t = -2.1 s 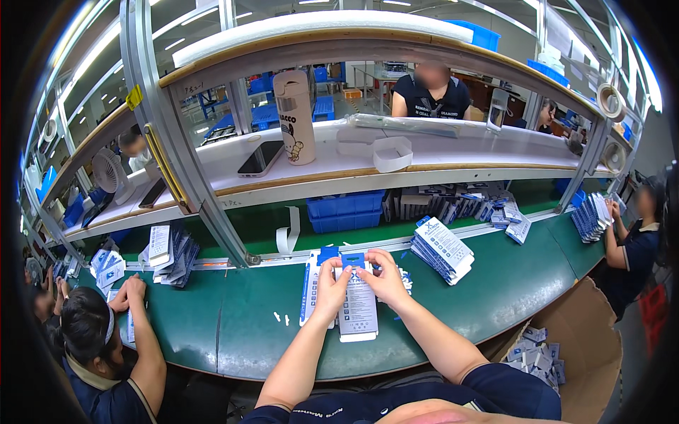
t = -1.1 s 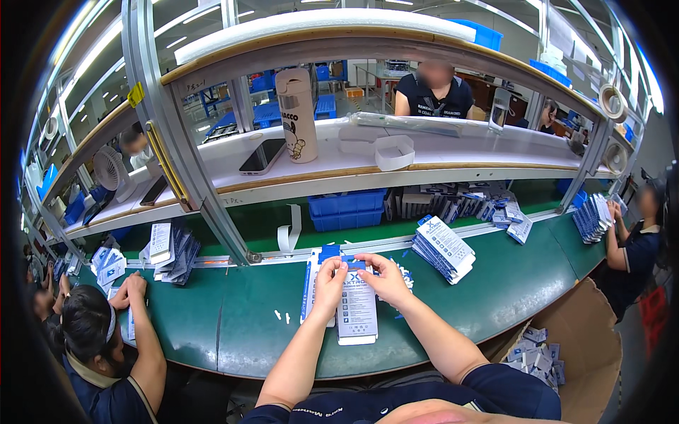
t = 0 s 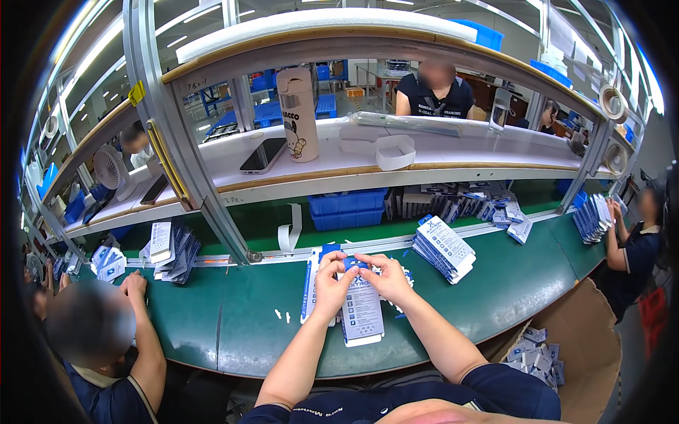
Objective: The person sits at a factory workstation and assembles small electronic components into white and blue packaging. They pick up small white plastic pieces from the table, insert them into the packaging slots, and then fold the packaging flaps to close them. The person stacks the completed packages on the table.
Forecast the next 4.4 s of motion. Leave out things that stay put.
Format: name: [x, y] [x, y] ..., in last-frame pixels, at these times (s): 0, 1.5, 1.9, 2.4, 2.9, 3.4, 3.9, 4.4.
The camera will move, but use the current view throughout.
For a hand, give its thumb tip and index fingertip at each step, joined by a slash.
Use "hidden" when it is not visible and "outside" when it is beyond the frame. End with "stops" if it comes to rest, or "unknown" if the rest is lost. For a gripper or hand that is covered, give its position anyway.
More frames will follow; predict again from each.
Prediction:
white and blue Axtron packaging box: [362, 303] [360, 307] [358, 308] [354, 290] [352, 286] [358, 296] [362, 300] [363, 303]
left hand: [356, 271]/[352, 273] [355, 273]/[350, 281] [356, 269]/[355, 275] [344, 261]/[334, 253] [334, 256]/[329, 257] [344, 261]/[340, 266] [343, 261]/[344, 259] [342, 268]/[343, 270]
right hand: [360, 273]/[356, 256] [359, 278]/[357, 279] [362, 277]/[367, 285] [363, 269]/[358, 248] [362, 269]/[366, 243] [364, 262]/[370, 264] [372, 258]/[364, 259] [374, 262]/[369, 264]

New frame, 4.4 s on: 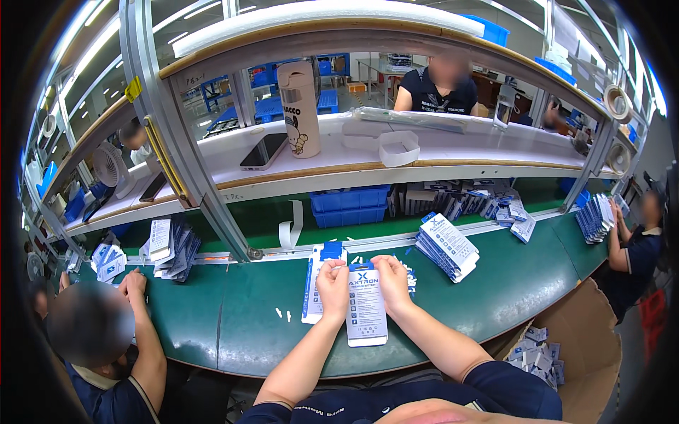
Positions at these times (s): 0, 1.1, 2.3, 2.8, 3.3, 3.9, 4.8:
white and blue Axtron packaging box: [365, 302] [368, 296] [450, 240] stops
white and blue Axtron packaging box: [328, 282] [328, 282] [329, 285] [356, 280] [358, 283] [357, 273] [379, 258]
left hand: [344, 266]/[345, 268] [349, 258]/[350, 259] [332, 280]/[313, 256] [345, 262]/[341, 255] [350, 272]/[344, 253] [326, 257]/[337, 251] [349, 271]/[351, 265]
right hand: [376, 260]/[371, 262] [363, 261]/[374, 256] [388, 260]/[391, 241] [364, 280]/[346, 255] [346, 303]/[360, 248] [368, 293]/[357, 255] [392, 275]/[365, 251]

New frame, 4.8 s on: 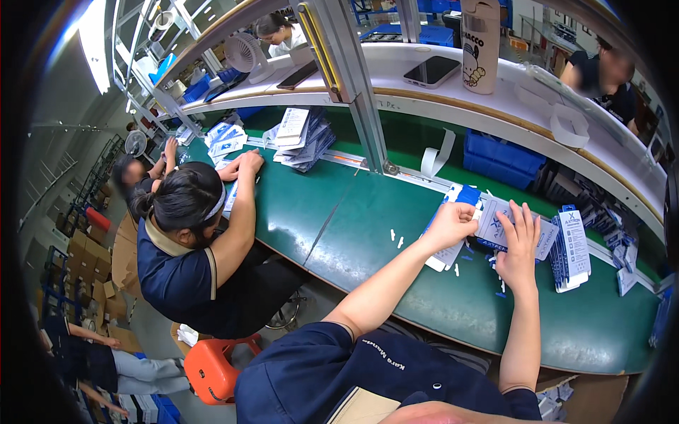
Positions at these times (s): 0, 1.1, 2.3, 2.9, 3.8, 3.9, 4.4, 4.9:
white and blue Axtron packaging box: [511, 228] [506, 236] [502, 223] [494, 232] [508, 231] [508, 231] [485, 249] [487, 247]
left hand: [476, 225]/[480, 220] [482, 234]/[489, 220] [481, 206]/[484, 198] [485, 216]/[479, 229] [494, 236]/[488, 255] [495, 235]/[486, 257] [488, 215]/[492, 233] [491, 219]/[484, 203]
right hand: [512, 250]/[502, 214] [511, 251]/[504, 216] [494, 247]/[513, 209] [508, 229]/[493, 229] [524, 225]/[509, 222] [524, 225]/[508, 222] [505, 229]/[493, 234] [506, 230]/[514, 215]

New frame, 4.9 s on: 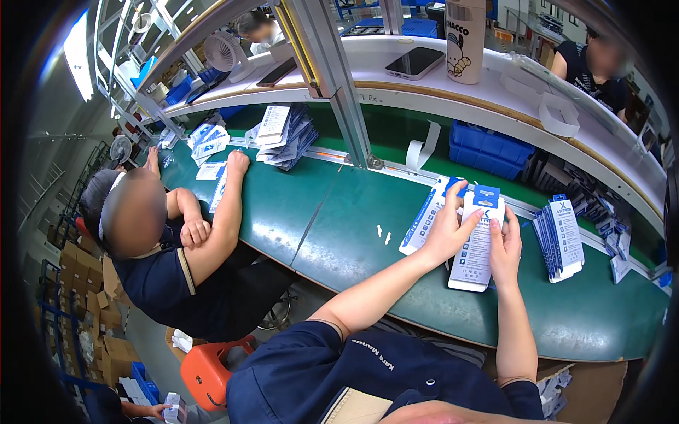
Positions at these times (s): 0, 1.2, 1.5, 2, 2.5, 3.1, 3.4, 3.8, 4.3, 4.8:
white and blue Axtron packaging box: [476, 240] [477, 257] [472, 258] [462, 259] [456, 262] [454, 272] [457, 272] [460, 268] [466, 241] [471, 258]
left hand: [479, 211]/[472, 195] [481, 230]/[474, 225] [482, 229]/[474, 223] [482, 225]/[475, 219] [478, 223]/[473, 226] [483, 233]/[478, 236] [485, 233]/[480, 236] [485, 232]/[482, 229] [472, 204]/[468, 195] [480, 214]/[474, 218]
right hand: [495, 221]/[503, 206] [488, 228]/[491, 210] [490, 228]/[490, 212] [488, 230]/[491, 226] [483, 235]/[480, 236] [483, 234]/[476, 241] [486, 233]/[477, 238] [489, 238]/[487, 247] [499, 220]/[507, 201] [496, 227]/[499, 231]

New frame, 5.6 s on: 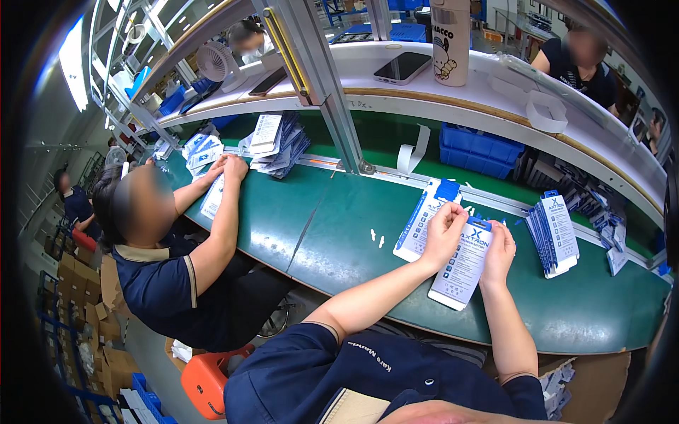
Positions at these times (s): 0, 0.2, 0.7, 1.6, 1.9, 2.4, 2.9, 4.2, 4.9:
white and blue Axtron packaging box: [465, 264] [463, 266] [465, 266] [529, 202] [556, 232] [563, 227] stops
white and blue Axtron packaging box: [429, 220] [429, 220] [429, 220] [429, 220] [429, 220] [433, 224] [465, 208] [494, 224] [493, 220]
left hand: [465, 213]/[464, 216] [463, 218]/[461, 219] [470, 218]/[461, 225] [444, 192]/[438, 188] [441, 225]/[424, 199] [437, 225]/[422, 193] [450, 193]/[452, 185] [457, 218]/[462, 206] [461, 209]/[465, 202]
right hand: [496, 224]/[486, 225] [496, 228]/[491, 227] [496, 221]/[494, 239] [523, 236]/[542, 199] [551, 258]/[566, 229] [540, 223]/[559, 203] [488, 220]/[469, 214] [501, 241]/[501, 208] [500, 242]/[505, 205]

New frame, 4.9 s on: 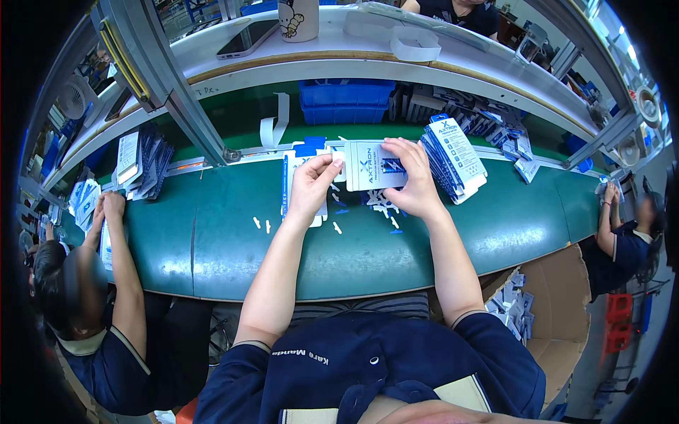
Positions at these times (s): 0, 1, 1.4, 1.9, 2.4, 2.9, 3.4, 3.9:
white and blue Axtron packaging box: [378, 165] [362, 165] [352, 150] [375, 180] [360, 198] [364, 208] [359, 211] [363, 219]
left hand: [339, 164]/[342, 157] [348, 165]/[355, 172] [343, 161]/[350, 165] [365, 185]/[367, 198] [353, 167]/[346, 157] [361, 178]/[352, 169] [357, 178]/[348, 175] [362, 181]/[355, 177]
right hand: [393, 185]/[386, 147] [382, 164]/[366, 166] [374, 171]/[363, 184] [390, 159]/[377, 165] [374, 173]/[382, 149] [374, 176]/[374, 155] [368, 181]/[364, 162] [371, 180]/[370, 177]

